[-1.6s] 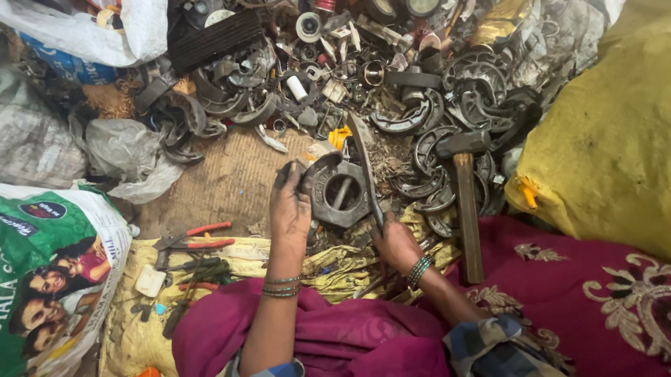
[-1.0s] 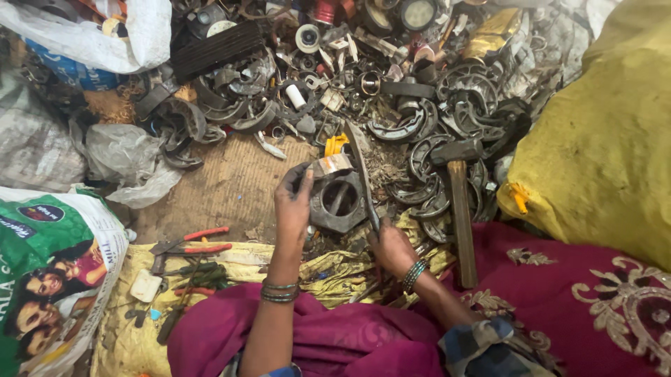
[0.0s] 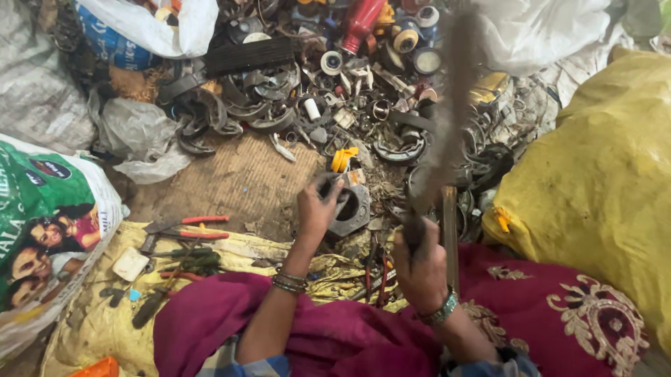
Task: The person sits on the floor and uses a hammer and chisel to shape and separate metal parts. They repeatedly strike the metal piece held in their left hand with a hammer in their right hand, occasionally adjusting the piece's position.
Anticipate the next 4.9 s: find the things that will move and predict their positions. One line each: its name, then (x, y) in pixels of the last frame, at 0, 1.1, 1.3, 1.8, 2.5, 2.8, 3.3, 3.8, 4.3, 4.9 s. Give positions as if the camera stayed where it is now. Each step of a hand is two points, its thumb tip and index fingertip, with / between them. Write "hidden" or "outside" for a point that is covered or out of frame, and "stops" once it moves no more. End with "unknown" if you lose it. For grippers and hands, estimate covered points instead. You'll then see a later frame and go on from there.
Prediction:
long machete-like blade: (446, 141) (480, 139) (365, 181) (362, 178) (371, 163) (447, 157) (563, 193) (567, 186) (526, 120) (574, 169)
left hand: (341, 181)/(334, 178) (328, 174)/(321, 173) (329, 173)/(323, 170) (336, 176)/(332, 174) (340, 177)/(332, 172) (338, 177)/(334, 174) (335, 177)/(331, 177) (337, 176)/(332, 176) (336, 177)/(330, 175) (345, 178)/(338, 175)
right hand: (401, 241)/(413, 228) (409, 241)/(426, 235) (381, 245)/(391, 227) (379, 242)/(390, 230) (387, 240)/(406, 215) (402, 233)/(422, 218) (424, 226)/(435, 216) (432, 234)/(444, 223) (437, 224)/(445, 216) (448, 227)/(452, 218)

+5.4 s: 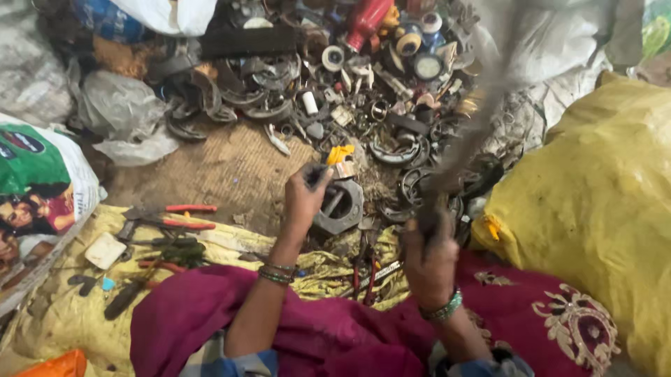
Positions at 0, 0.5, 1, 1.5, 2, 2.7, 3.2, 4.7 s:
long machete-like blade: (477, 126) (393, 128) (389, 176) (368, 193) (352, 163) (378, 170) (358, 187) (572, 221)
curved metal brake shoe: (331, 171) (326, 168) (323, 169) (317, 166) (324, 173) (321, 170) (323, 174) (332, 169)
left hand: (330, 171)/(324, 170) (323, 170)/(318, 170) (316, 166)/(314, 167) (312, 166)/(309, 166) (327, 173)/(323, 173) (316, 167)/(313, 167) (329, 169)/(322, 170) (329, 169)/(323, 171)
right hand: (413, 230)/(424, 225) (391, 232)/(400, 220) (382, 241)/(396, 229) (370, 241)/(380, 230) (368, 229)/(376, 214) (382, 235)/(384, 236) (362, 242)/(373, 229) (438, 225)/(446, 218)

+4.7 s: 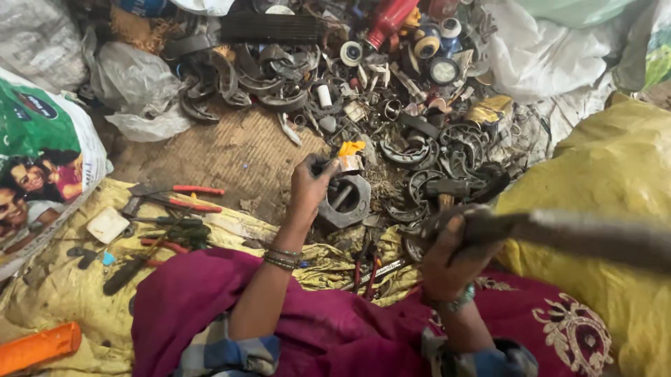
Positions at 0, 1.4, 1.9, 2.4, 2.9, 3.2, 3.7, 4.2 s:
long machete-like blade: (577, 232) (364, 183) (457, 191) (582, 231) (551, 147) (366, 178) (436, 191) (586, 251)
right hand: (444, 227)/(452, 221) (383, 244)/(388, 227) (397, 219)/(404, 215) (455, 235)/(464, 223) (443, 224)/(446, 218) (373, 240)/(384, 227) (396, 223)/(410, 213) (461, 225)/(464, 219)

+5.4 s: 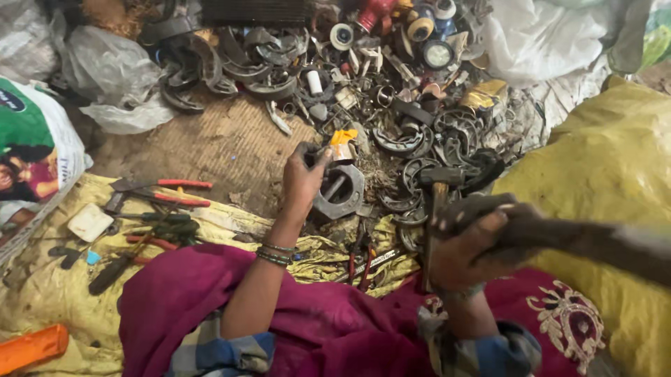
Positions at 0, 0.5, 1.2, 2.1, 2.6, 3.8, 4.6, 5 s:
long machete-like blade: (587, 241) (508, 118) (582, 199) (353, 166) (356, 167) (353, 188) (334, 191) (335, 189)
curved metal brake shoe: (329, 153) (327, 152) (327, 156) (324, 158) (322, 154) (314, 160) (300, 155) (305, 158)
left hand: (328, 154)/(317, 155) (323, 153)/(314, 154) (325, 157)/(313, 156) (323, 158)/(312, 159) (322, 154)/(312, 151) (308, 161)/(308, 159) (281, 150)/(285, 155) (285, 154)/(284, 152)
right hand: (468, 224)/(472, 212) (436, 202)/(440, 197) (448, 213)/(452, 208) (361, 222)/(369, 211) (374, 222)/(375, 223) (350, 244)/(350, 248) (331, 253)/(337, 243) (333, 249)/(341, 237)

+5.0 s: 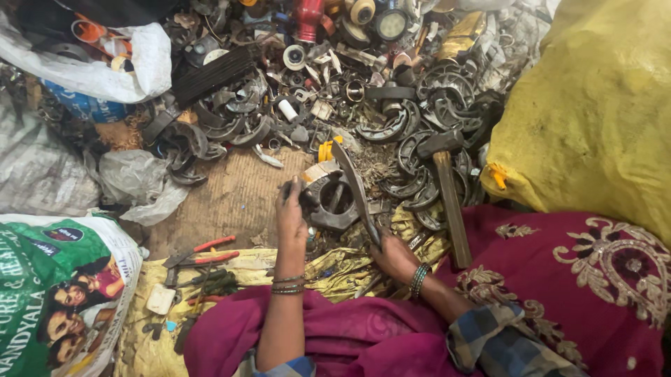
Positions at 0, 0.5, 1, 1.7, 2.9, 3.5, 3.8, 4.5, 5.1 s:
long machete-like blade: (356, 192) (354, 189) (343, 179) (344, 165) (366, 116) (496, 98) (344, 160) (366, 104) (398, 100)
left hand: (295, 181)/(295, 179) (296, 177)/(300, 177) (311, 177)/(315, 179) (314, 180)/(315, 176) (311, 182)/(313, 183) (313, 177)/(317, 178) (318, 178)/(317, 179) (316, 178)/(315, 186) (305, 178)/(304, 179)
right hand: (375, 248)/(380, 234) (371, 241)/(376, 233) (380, 233)/(383, 232) (376, 232)/(380, 212) (378, 222)/(388, 205) (389, 204)/(401, 196) (376, 215)/(382, 196) (377, 204)/(387, 190) (385, 209)/(392, 194)

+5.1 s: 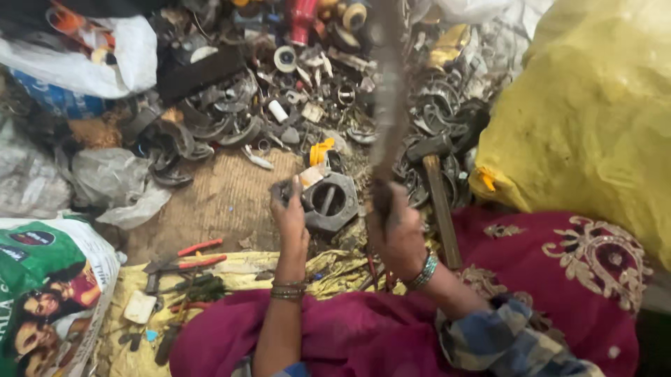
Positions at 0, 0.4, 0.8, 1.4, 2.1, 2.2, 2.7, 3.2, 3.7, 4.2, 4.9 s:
long machete-like blade: (389, 105) (334, 164) (338, 184) (354, 194) (369, 191) (364, 191) (360, 196) (352, 168) (362, 155) (376, 161) (420, 85)
curved metal brake shoe: (304, 180) (307, 177) (304, 179) (300, 178) (290, 180) (290, 180) (312, 189) (317, 185) (321, 182) (323, 181) (327, 182)
left hand: (294, 181)/(292, 182) (298, 177)/(296, 171) (297, 178)/(291, 170) (290, 178)/(289, 173) (290, 188)/(276, 181) (292, 191)/(277, 182) (312, 203)/(296, 189) (307, 201)/(306, 178) (307, 199)/(311, 179) (309, 191)/(314, 174) (314, 192)/(318, 179)
right hand: (375, 212)/(383, 197) (368, 231)/(372, 213) (369, 231)/(376, 222) (375, 239)/(378, 224) (374, 236)/(375, 237) (371, 240)/(371, 239) (364, 245)/(364, 241) (367, 237)/(374, 218) (377, 225)/(388, 208) (389, 219)/(393, 206) (407, 190)/(416, 180)

